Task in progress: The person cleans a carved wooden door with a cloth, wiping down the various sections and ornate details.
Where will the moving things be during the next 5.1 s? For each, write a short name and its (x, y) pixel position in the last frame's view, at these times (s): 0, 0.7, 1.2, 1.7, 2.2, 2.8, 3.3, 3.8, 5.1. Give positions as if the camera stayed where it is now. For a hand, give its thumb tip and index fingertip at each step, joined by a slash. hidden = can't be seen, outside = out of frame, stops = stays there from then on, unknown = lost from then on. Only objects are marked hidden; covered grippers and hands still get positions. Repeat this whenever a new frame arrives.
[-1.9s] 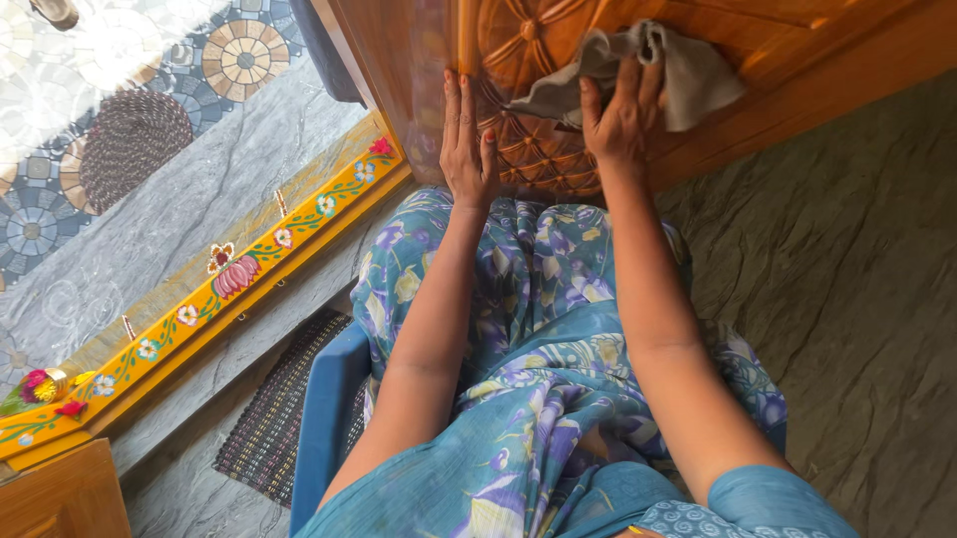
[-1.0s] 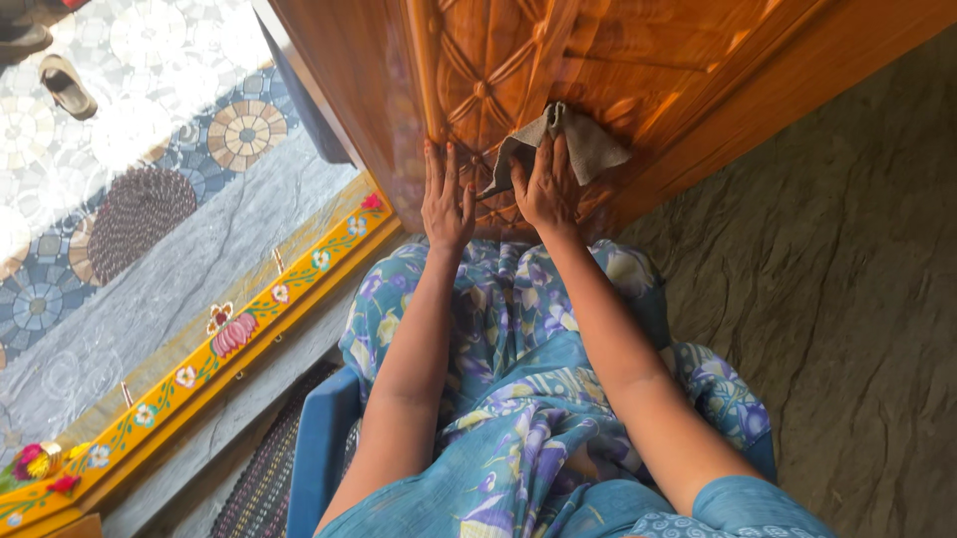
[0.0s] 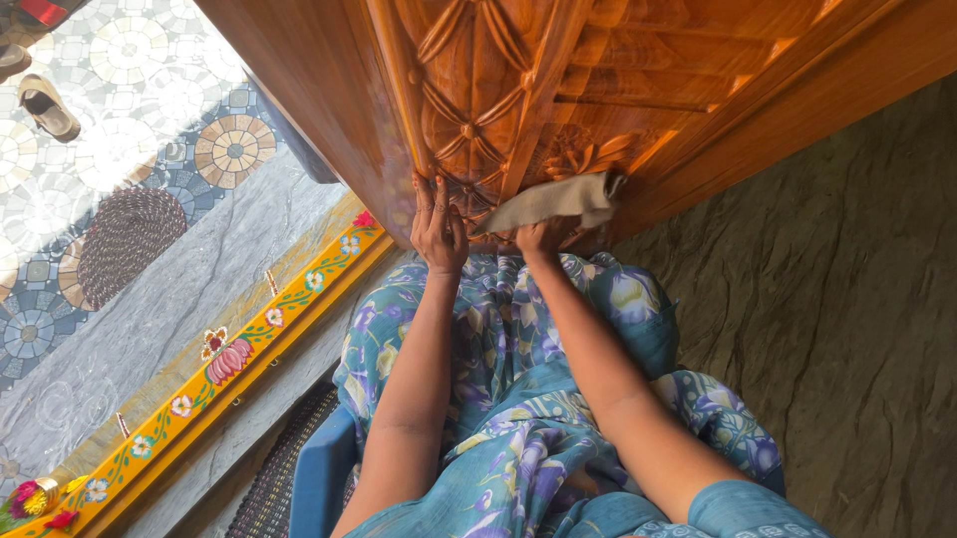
grey-beige cleaning cloth: (561, 202) (591, 179) (615, 171) (569, 204) (645, 145) (636, 140) (582, 122) (714, 86) hidden
left hand: (449, 206)/(439, 176) (505, 217)/(493, 180) (506, 218)/(496, 183) (504, 218)/(494, 180) (503, 216)/(494, 179) (482, 213)/(465, 176) (463, 208)/(449, 170) (462, 209)/(449, 171) (447, 208)/(430, 176)
right hand: (526, 200)/(548, 183) (541, 186)/(558, 167) (574, 176)/(606, 142) (534, 201)/(551, 180) (590, 149)/(613, 120) (591, 129)/(624, 101) (546, 108)/(568, 76) (644, 98)/(734, 19) unknown

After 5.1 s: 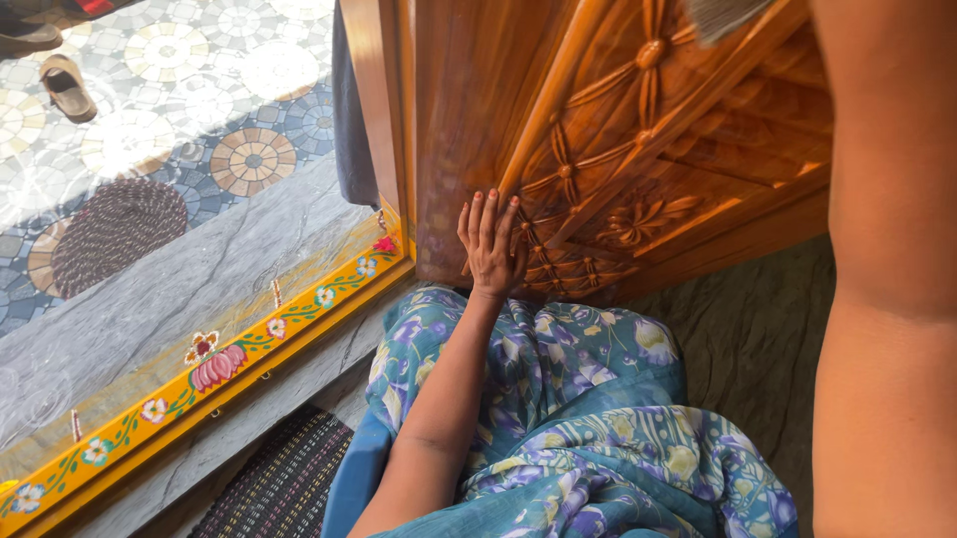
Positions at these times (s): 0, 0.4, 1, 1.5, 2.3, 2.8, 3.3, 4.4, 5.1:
grey-beige cleaning cloth: hidden (486, 38) (579, 111) (604, 114) (645, 119) (778, 72) (717, 144) (753, 205) (722, 216)

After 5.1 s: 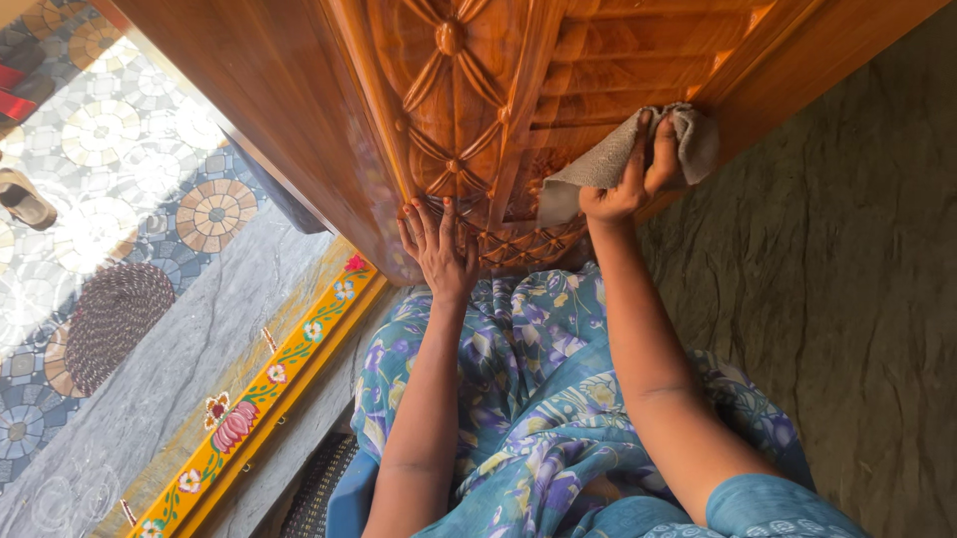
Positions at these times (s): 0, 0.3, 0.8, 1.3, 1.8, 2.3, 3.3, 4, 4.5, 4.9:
grey-beige cleaning cloth: (631, 157) (587, 163) (640, 149) (577, 31) (538, 141) (715, 33) (705, 40) (747, 20) (675, 138) (607, 181)
left hand: (470, 230)/(446, 197) (470, 231)/(445, 197) (467, 232)/(444, 196) (466, 233)/(442, 200) (468, 233)/(444, 198) (468, 238)/(443, 206) (498, 167)/(465, 122) (516, 104)/(473, 44) (508, 99)/(462, 46) (495, 107)/(449, 56)
right hand: (599, 158)/(639, 117) (540, 178)/(571, 129) (606, 142)/(668, 97) outside (478, 153)/(531, 90) (650, 7)/outside (661, 28)/outside outside (637, 151)/(714, 97) (595, 177)/(645, 152)

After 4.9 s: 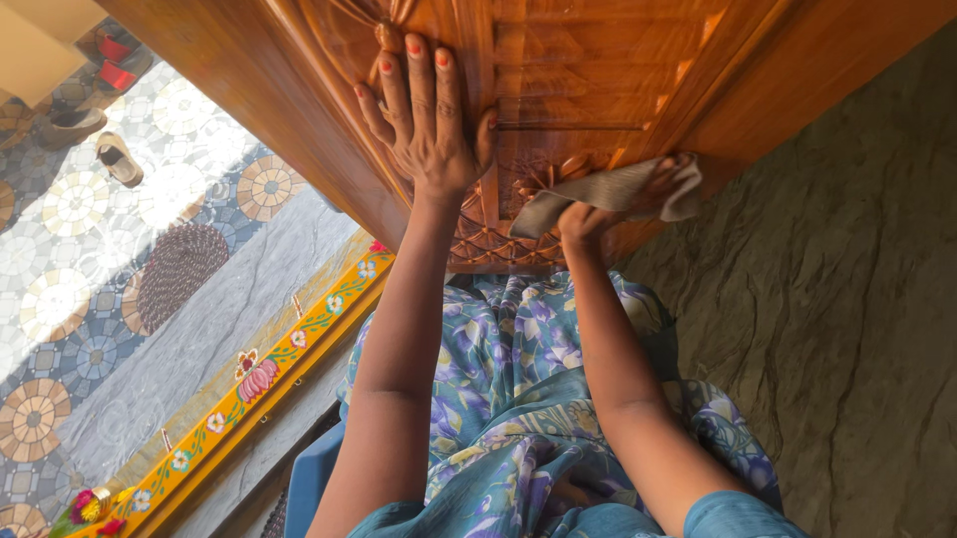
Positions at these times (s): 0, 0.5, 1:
grey-beige cleaning cloth: (621, 190) (529, 184) (533, 174)
left hand: (491, 104)/(439, 48) (479, 116)/(442, 56) (488, 179)/(470, 69)
right hand: (607, 183)/(667, 162) (488, 192)/(511, 152) (474, 196)/(491, 171)

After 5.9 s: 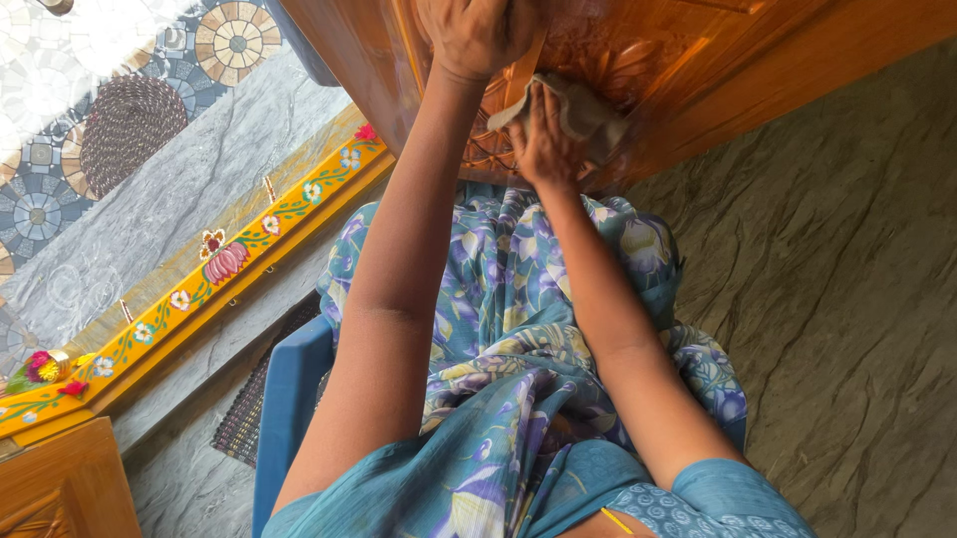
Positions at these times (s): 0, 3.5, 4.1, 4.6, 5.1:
grey-beige cleaning cloth: (568, 120) (611, 74) (733, 111) (690, 135) (646, 63)
right hand: (511, 121)/(539, 78) (528, 80)/(566, 36) (666, 81)/(781, 86) (698, 123)/(775, 117) (566, 105)/(630, 8)

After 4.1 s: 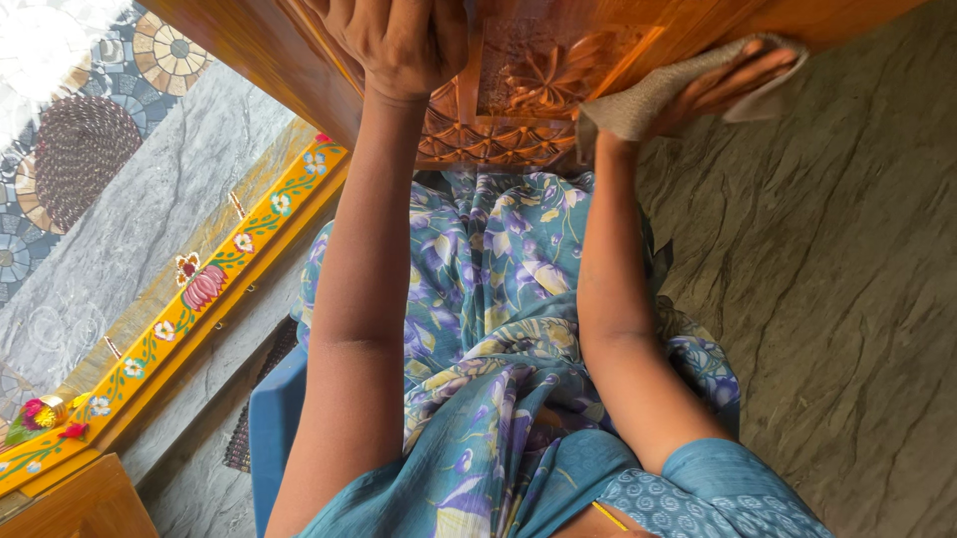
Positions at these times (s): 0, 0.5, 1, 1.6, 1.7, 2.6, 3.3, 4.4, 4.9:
grey-beige cleaning cloth: (688, 90) (650, 115) (588, 54) (609, 49) (604, 52) outside (338, 110) (420, 21) (413, 38)
right hand: (615, 66)/(732, 58) (657, 102)/(736, 85) (512, 108)/outside (665, 90)/(730, 23) (687, 109)/(766, 63) (592, 116)/(668, 90) (592, 93)/(651, 58) (562, 84)/(601, 34) (568, 76)/(589, 33)

